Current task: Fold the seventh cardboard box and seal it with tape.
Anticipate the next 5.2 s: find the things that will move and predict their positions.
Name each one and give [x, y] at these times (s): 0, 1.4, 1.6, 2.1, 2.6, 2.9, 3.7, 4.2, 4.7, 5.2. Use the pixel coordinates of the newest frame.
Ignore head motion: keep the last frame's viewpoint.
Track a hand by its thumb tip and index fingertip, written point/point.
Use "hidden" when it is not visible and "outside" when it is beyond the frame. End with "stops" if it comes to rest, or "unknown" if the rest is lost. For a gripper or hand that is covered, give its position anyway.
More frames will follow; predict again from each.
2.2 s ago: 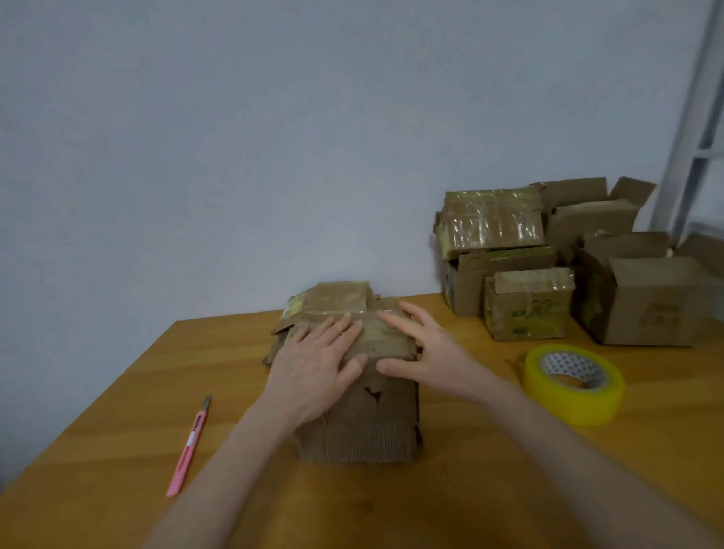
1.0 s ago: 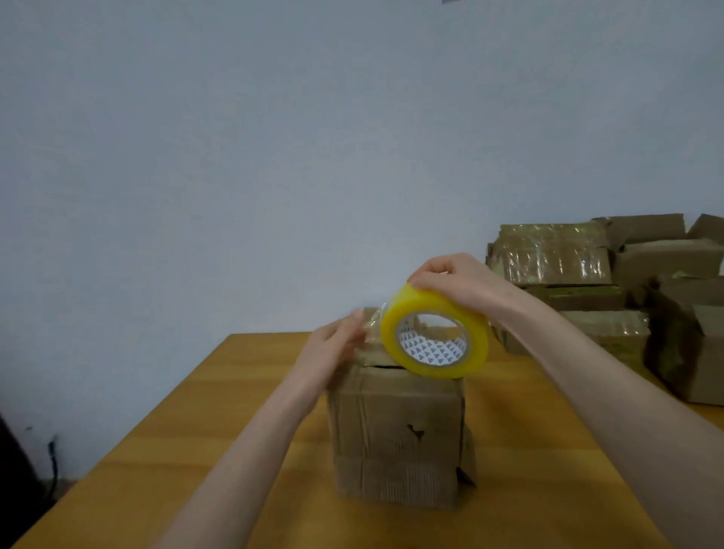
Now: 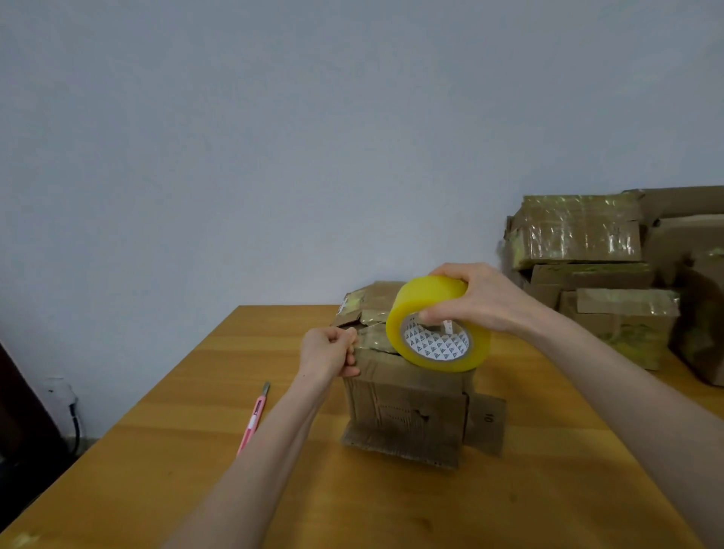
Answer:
cardboard box with torn white labels: [409, 398] [409, 398] [409, 398] [409, 398] [409, 398] [409, 398] [433, 399] [410, 403] [408, 412] [430, 411]
yellow tape roll: [438, 324] [446, 313] [456, 310] [444, 322] [459, 323] [456, 325] [452, 319] [457, 326] [455, 330] [466, 331]
left hand: [350, 329]/[358, 345] [357, 318]/[364, 329] [365, 311]/[370, 320] [359, 319]/[363, 326] [336, 329]/[346, 336] [323, 329]/[330, 338] [407, 393]/[393, 318] [384, 397]/[381, 327] [367, 359]/[355, 335] [415, 411]/[396, 337]
right hand: [415, 314]/[419, 281] [439, 317]/[456, 296] [454, 304]/[464, 290] [447, 313]/[456, 297] [448, 317]/[460, 299] [445, 319]/[457, 303] [454, 315]/[456, 287] [448, 312]/[446, 273] [443, 308]/[450, 277] [469, 325]/[467, 287]

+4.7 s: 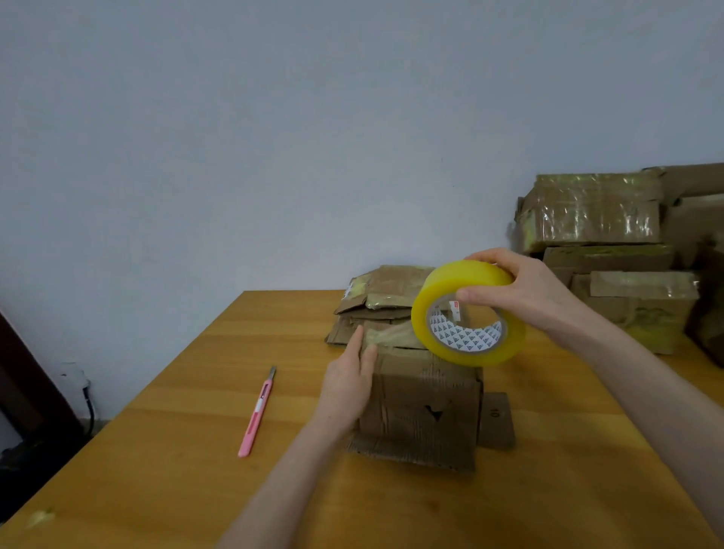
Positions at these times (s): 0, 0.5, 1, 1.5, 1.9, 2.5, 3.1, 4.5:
cardboard box with torn white labels: [419, 398] [423, 397] [427, 394] [423, 395] [407, 383] [387, 379] [382, 392] [378, 387]
yellow tape roll: [467, 312] [469, 314] [554, 366] [530, 392] [533, 394] [497, 402] stops
pink utility knife: [257, 412] [257, 412] [257, 412] [257, 412] [257, 412] [257, 412] [257, 412] [401, 355]
left hand: [373, 344]/[361, 320] [423, 395]/[403, 321] [423, 387]/[408, 325] [392, 339]/[366, 316] [481, 381]/[484, 335] [424, 384]/[424, 334] [423, 385]/[417, 339] [420, 333]/[411, 332]
right hand: [452, 291]/[459, 259] [480, 309]/[477, 270] [544, 348]/[534, 308] [509, 377]/[513, 343] [517, 385]/[532, 360] [487, 390]/[490, 346] [477, 390]/[481, 345] [480, 397]/[490, 361]

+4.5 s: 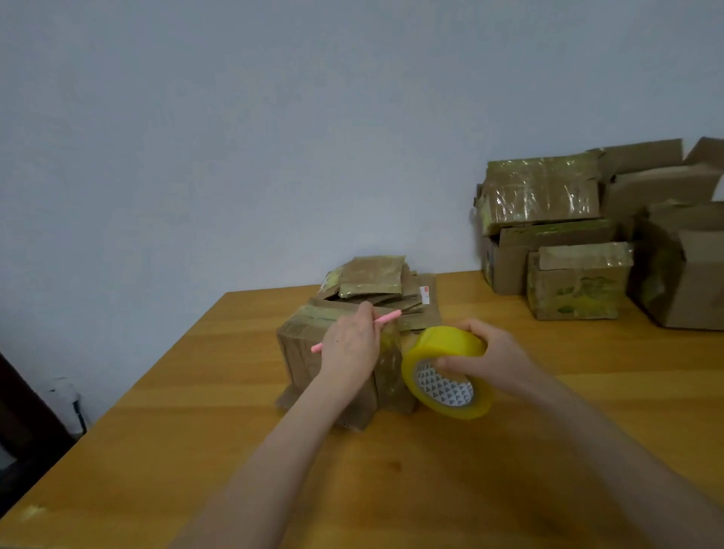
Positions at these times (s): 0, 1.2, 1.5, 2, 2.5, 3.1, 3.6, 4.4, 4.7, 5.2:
cardboard box with torn white labels: [342, 362] [350, 351] [359, 343] [361, 337] [365, 337] [368, 332] stops
yellow tape roll: [448, 372] [471, 378] [468, 378] [463, 379] [462, 379] [467, 377] [497, 364] [547, 348] [577, 345] [567, 341]
pink utility knife: [360, 331] [390, 346] [392, 344] [389, 342] [391, 345] [385, 374] [425, 369] [414, 419] stops
left hand: [380, 312]/[374, 313] [384, 343]/[397, 324] [394, 335]/[387, 328] [389, 339]/[388, 327] [389, 339]/[394, 329] [382, 374]/[392, 359] [423, 375]/[432, 359] [497, 297]/[498, 312] [528, 307]/[527, 317] [525, 294]/[536, 289]
right hand: [433, 364]/[444, 332] [454, 366]/[463, 338] [450, 366]/[458, 333] [442, 365]/[453, 330] [440, 368]/[451, 331] [447, 366]/[458, 334] [490, 353]/[504, 331] [552, 351]/[570, 321] [571, 358]/[606, 323] [553, 359]/[593, 319]

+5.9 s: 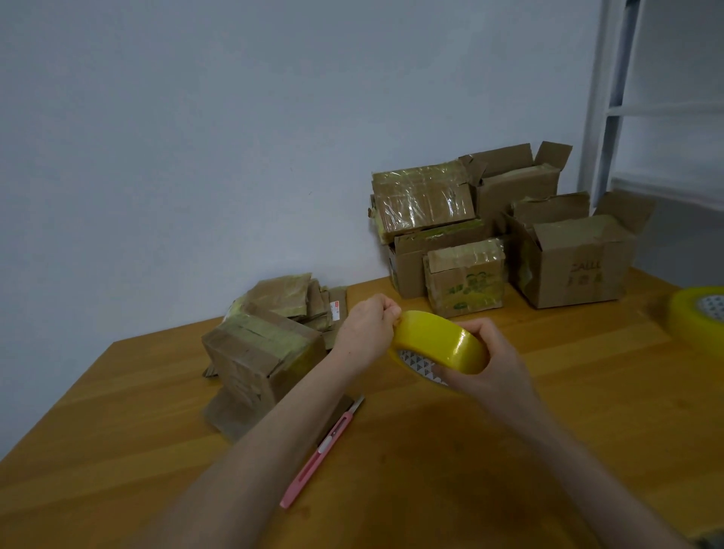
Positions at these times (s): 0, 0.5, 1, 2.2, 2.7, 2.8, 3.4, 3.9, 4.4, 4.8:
cardboard box with torn white labels: [265, 367] [265, 367] [265, 367] [265, 367] [277, 373] [277, 373] [256, 384] [257, 382] [390, 252] [535, 140]
yellow tape roll: [439, 349] [421, 345] [422, 352] [451, 357] [481, 373] stops
left hand: [395, 300]/[396, 311] [381, 298]/[385, 307] [387, 312]/[386, 319] [392, 304]/[380, 331] [229, 310]/[227, 296] [232, 321]/[232, 308] [226, 347]/[219, 331] [192, 344]/[197, 350] [355, 235]/[338, 222] [496, 191]/[476, 153]
right hand: [427, 371]/[451, 330] [416, 363]/[436, 327] [417, 371]/[437, 334] [438, 371]/[461, 338] [374, 380]/[388, 342] [315, 374]/[336, 333] [261, 342]/[275, 320] [284, 328]/[302, 320] [442, 227]/[450, 231] [572, 189]/[601, 167]

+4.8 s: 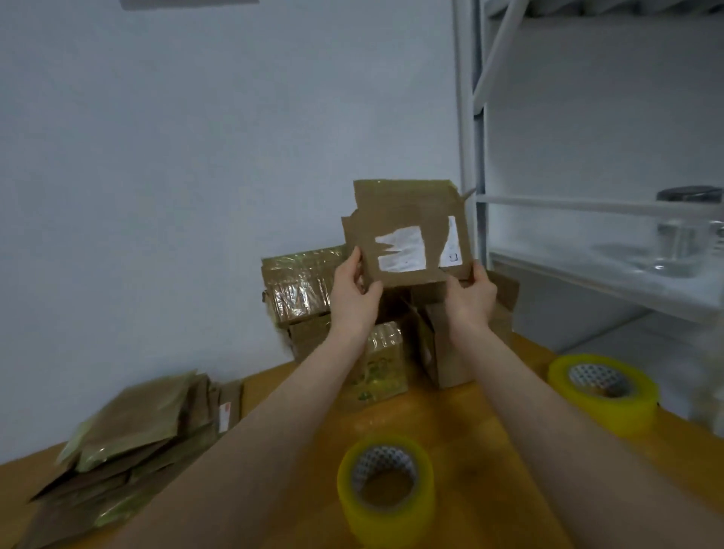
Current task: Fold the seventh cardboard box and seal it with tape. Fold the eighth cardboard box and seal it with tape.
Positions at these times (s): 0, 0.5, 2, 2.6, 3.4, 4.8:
cardboard box with torn white labels: [409, 235] [440, 273] hidden hidden hidden [415, 282]
small cardboard box with old tape: [131, 421] [131, 421] outside outside outside outside
left hand: [380, 284]/[358, 245] [387, 308]/[388, 285] outside outside outside outside/[47, 502]
right hand: [450, 277]/[471, 256] [441, 313]/[451, 290] outside/[70, 508] outside outside outside/[92, 471]

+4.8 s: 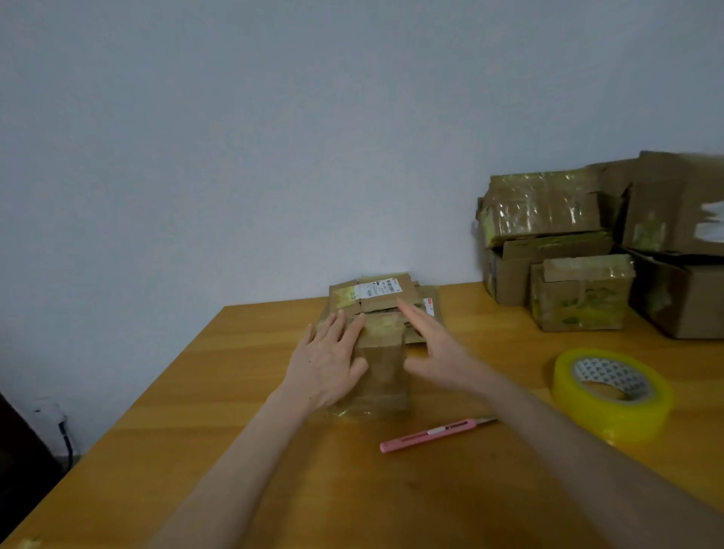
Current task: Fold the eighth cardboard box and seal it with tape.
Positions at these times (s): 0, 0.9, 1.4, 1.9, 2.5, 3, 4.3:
yellow tape roll: [612, 393] [556, 369] [393, 299] [366, 262] [396, 285] [386, 293] [434, 300]
small cardboard box with old tape: [364, 364] [368, 360] [368, 360] [368, 360] [368, 360] [368, 360] [377, 358]
left hand: [364, 350]/[363, 309] [554, 374]/[543, 351] [362, 221]/[365, 236] [310, 203]/[313, 211] [294, 294]/[295, 300] [301, 327]/[305, 336] [375, 357]/[356, 302]
right hand: [400, 362]/[393, 297] [569, 379]/[561, 349] [434, 267]/[435, 227] [386, 271]/[389, 247] [380, 268]/[373, 234] [371, 273]/[383, 252] [422, 273]/[421, 254]

